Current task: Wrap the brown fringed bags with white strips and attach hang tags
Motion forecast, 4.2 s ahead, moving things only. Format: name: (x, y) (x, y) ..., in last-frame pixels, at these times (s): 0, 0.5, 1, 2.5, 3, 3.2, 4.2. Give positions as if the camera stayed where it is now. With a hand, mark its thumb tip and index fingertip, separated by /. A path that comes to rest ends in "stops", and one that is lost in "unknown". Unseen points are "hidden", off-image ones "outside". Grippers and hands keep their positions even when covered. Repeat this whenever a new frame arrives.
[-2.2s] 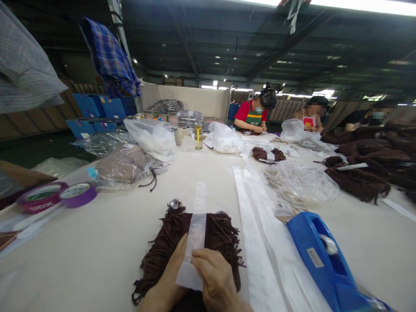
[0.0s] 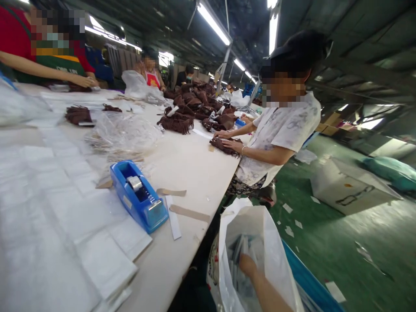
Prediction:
white padding sheet: hidden hidden (127, 295) hidden outside stops

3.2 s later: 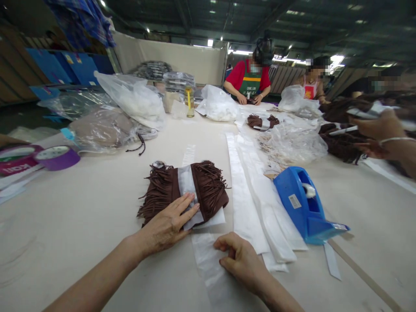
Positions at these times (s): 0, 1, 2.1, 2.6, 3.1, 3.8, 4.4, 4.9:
white wrapping strip: (187, 186) (186, 186) (184, 194) (186, 196) (185, 196) (186, 196) (187, 195) (189, 194)
left hand: (188, 225)/(199, 207) (186, 224)/(200, 207) (178, 238)/(197, 228) (196, 227)/(196, 232) (195, 229)/(197, 231) (183, 226)/(186, 211) (182, 230)/(193, 215) (179, 232)/(192, 213)
right hand: (229, 264)/(216, 249) (203, 260)/(197, 261) (200, 238)/(190, 242) (200, 250)/(195, 254) (198, 247)/(195, 255) (192, 205)/(193, 210) (192, 204)/(194, 209) (270, 187)/(273, 186)

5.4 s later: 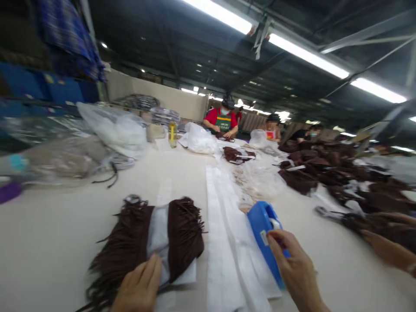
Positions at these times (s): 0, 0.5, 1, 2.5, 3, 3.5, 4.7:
brown fringed bag: (155, 238) (156, 242) (153, 243) hidden hidden (153, 244) (152, 249)
piece of clear tape: hidden hidden hidden (291, 244) (302, 277) (200, 280) (154, 248)
left hand: (141, 290)/(161, 267) (147, 293)/(160, 264) (151, 289)/(162, 262) unknown
right hand: (267, 238)/(266, 235) (158, 245)/(154, 249) (154, 247)/(154, 251) (290, 242)/(289, 248) (306, 287)/(309, 302) (200, 294)/(204, 302) (161, 242)/(162, 248)

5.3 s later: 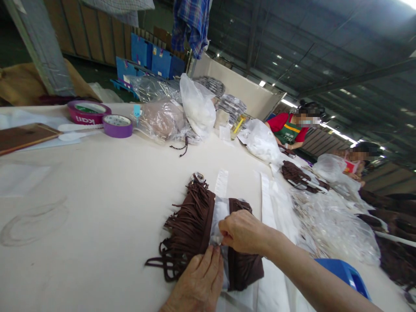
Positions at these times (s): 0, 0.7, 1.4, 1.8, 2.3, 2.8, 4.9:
right hand: (225, 240)/(226, 239) (230, 233)/(228, 234) (229, 232)/(228, 235) (230, 232)/(229, 231) (234, 231)/(231, 235) (232, 226)/(229, 231) outside

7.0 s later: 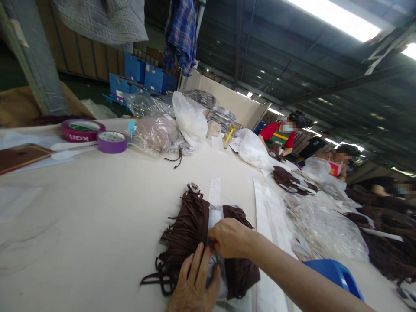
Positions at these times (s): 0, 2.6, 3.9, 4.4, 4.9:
brown fringed bag: (210, 247) (218, 240) (217, 229) (218, 234) (219, 240)
white wrapping strip: (215, 238) (227, 233) (219, 222) (219, 230) (218, 239)
left hand: (213, 278)/(218, 267) (221, 266)/(235, 251) (218, 267)/(227, 250) unknown
right hand: (214, 243)/(215, 244) (234, 261)/(238, 245) unknown

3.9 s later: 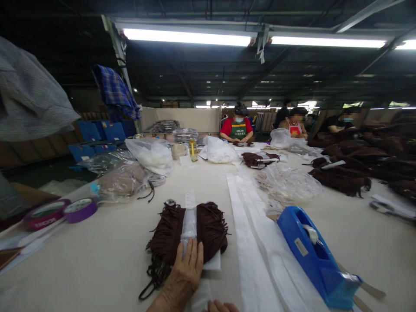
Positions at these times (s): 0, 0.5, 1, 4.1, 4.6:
white wrapping strip: (189, 228) (189, 234) (190, 241) hidden hidden
brown hang tag: hidden hidden hidden (275, 195) (282, 183)

